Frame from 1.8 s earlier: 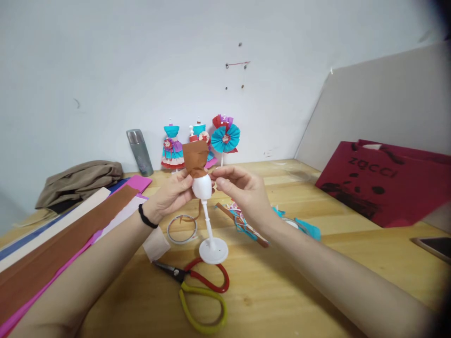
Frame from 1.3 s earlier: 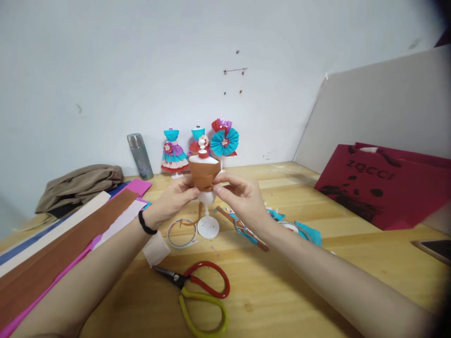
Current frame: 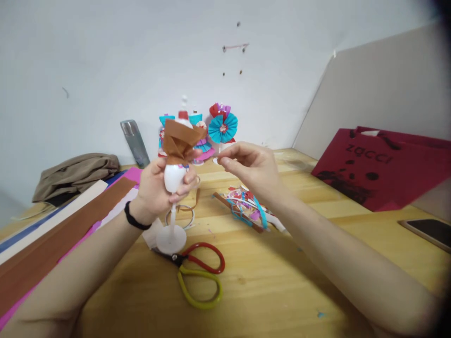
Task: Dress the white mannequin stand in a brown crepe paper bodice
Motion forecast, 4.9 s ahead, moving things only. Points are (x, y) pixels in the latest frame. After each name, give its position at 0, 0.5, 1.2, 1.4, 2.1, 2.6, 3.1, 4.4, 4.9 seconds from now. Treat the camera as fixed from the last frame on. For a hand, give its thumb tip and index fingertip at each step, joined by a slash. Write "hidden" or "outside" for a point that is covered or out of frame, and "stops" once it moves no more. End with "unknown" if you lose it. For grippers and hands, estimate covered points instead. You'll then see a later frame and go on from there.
white mannequin stand with brown crepe bodice: (175, 177) (173, 166) (180, 171) (182, 172) (184, 174) (185, 176) (185, 176) (178, 172) (185, 178)
left hand: (177, 160)/(197, 161) (168, 147)/(192, 149) (174, 153)/(188, 162) (177, 154)/(190, 163) (179, 156)/(195, 161) (181, 160)/(191, 168) (181, 159)/(190, 169) (175, 156)/(186, 160) (182, 161)/(195, 165)
right hand: (218, 161)/(218, 164) (219, 219)/(212, 229) (218, 216)/(218, 222) (217, 223)/(218, 229) (221, 227)/(220, 237) (215, 225)/(215, 235) (216, 227)/(212, 238) (220, 215)/(222, 223) (215, 231)/(219, 238)

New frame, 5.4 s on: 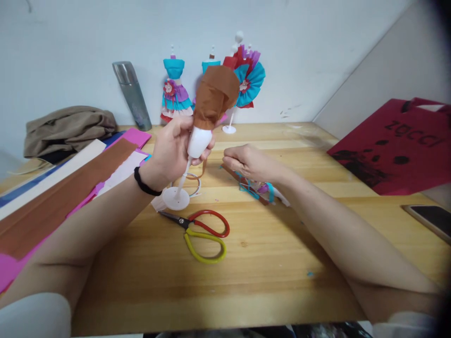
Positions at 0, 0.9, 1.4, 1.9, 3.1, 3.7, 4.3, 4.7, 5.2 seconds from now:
white mannequin stand with brown crepe bodice: (199, 142) (204, 145) (204, 146) (203, 147) (201, 144) (202, 145) (199, 136) (202, 138) (215, 145)
small thin white strip: hidden hidden hidden hidden hidden (216, 187) (220, 170) (196, 174) (195, 159)
left hand: (197, 118)/(214, 124) (201, 123)/(216, 134) (203, 123)/(211, 137) (203, 123)/(212, 139) (199, 121)/(215, 128) (200, 121)/(209, 137) (195, 118)/(201, 126) (196, 125)/(200, 136) (210, 136)/(208, 147)
right hand: (226, 159)/(233, 172) (218, 193)/(222, 197) (218, 194)/(220, 197) (219, 184)/(218, 190) (225, 189)/(224, 192) (227, 185)/(226, 186) (220, 169)/(225, 173) (204, 167)/(207, 175) (207, 155)/(202, 167)

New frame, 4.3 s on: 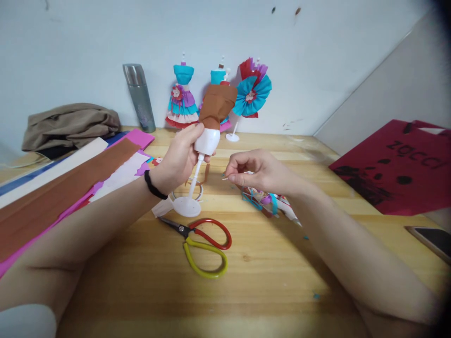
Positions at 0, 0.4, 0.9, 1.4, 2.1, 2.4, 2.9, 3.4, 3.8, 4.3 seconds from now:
white mannequin stand with brown crepe bodice: (207, 142) (210, 144) (223, 152) (219, 150) (205, 152) (204, 156) (202, 156) (185, 119) (209, 136) (245, 122)
small thin white strip: (226, 178) (203, 181) (203, 165) (195, 162) hidden hidden hidden (148, 128) (166, 148) hidden
left hand: (204, 124)/(210, 132) (204, 131)/(208, 142) (218, 142)/(215, 154) (214, 141)/(214, 149) (206, 127)/(221, 147) (203, 126)/(223, 161) (204, 122)/(219, 163) (174, 104)/(207, 102) (201, 130)/(219, 122) (220, 184)/(229, 175)
right hand: (226, 177)/(231, 181) (211, 174)/(215, 183) (216, 162)/(209, 174) (208, 172)/(195, 166) (237, 144)/(236, 136) (234, 147)/(222, 139) (237, 144)/(227, 153) (226, 198)/(226, 202) (203, 194)/(196, 184) (224, 183)/(222, 181)

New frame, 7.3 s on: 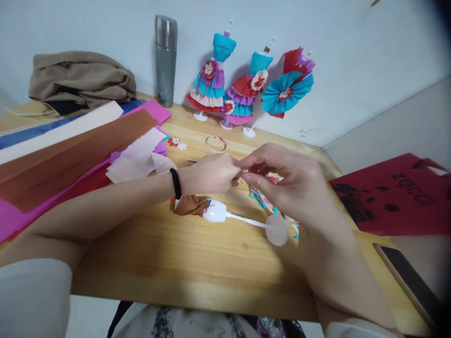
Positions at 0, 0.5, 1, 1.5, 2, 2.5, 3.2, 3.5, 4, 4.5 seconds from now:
left hand: (233, 178)/(235, 180) (230, 173)/(228, 177) (228, 176)/(224, 179) (211, 175)/(213, 180) (196, 195)/(192, 200) (199, 188)/(194, 196) (198, 191)/(195, 195) (197, 190)/(193, 193) (196, 184)/(194, 194) (194, 184)/(200, 196)
right hand: (243, 172)/(239, 172) (227, 176)/(223, 176) (230, 178)/(228, 188) (233, 194)/(239, 203) (231, 199)/(228, 206) (225, 197)/(220, 203) (212, 202)/(208, 206) (207, 201)/(205, 207) (206, 202)/(203, 206) (205, 200)/(203, 204)

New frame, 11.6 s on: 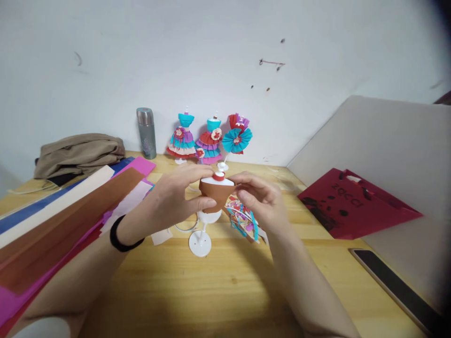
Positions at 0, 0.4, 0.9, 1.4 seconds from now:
left hand: (212, 198)/(220, 176) (211, 198)/(213, 158) unknown
right hand: (232, 191)/(226, 184) (220, 200)/(221, 201) (222, 197)/(225, 200) (237, 198)/(239, 204)

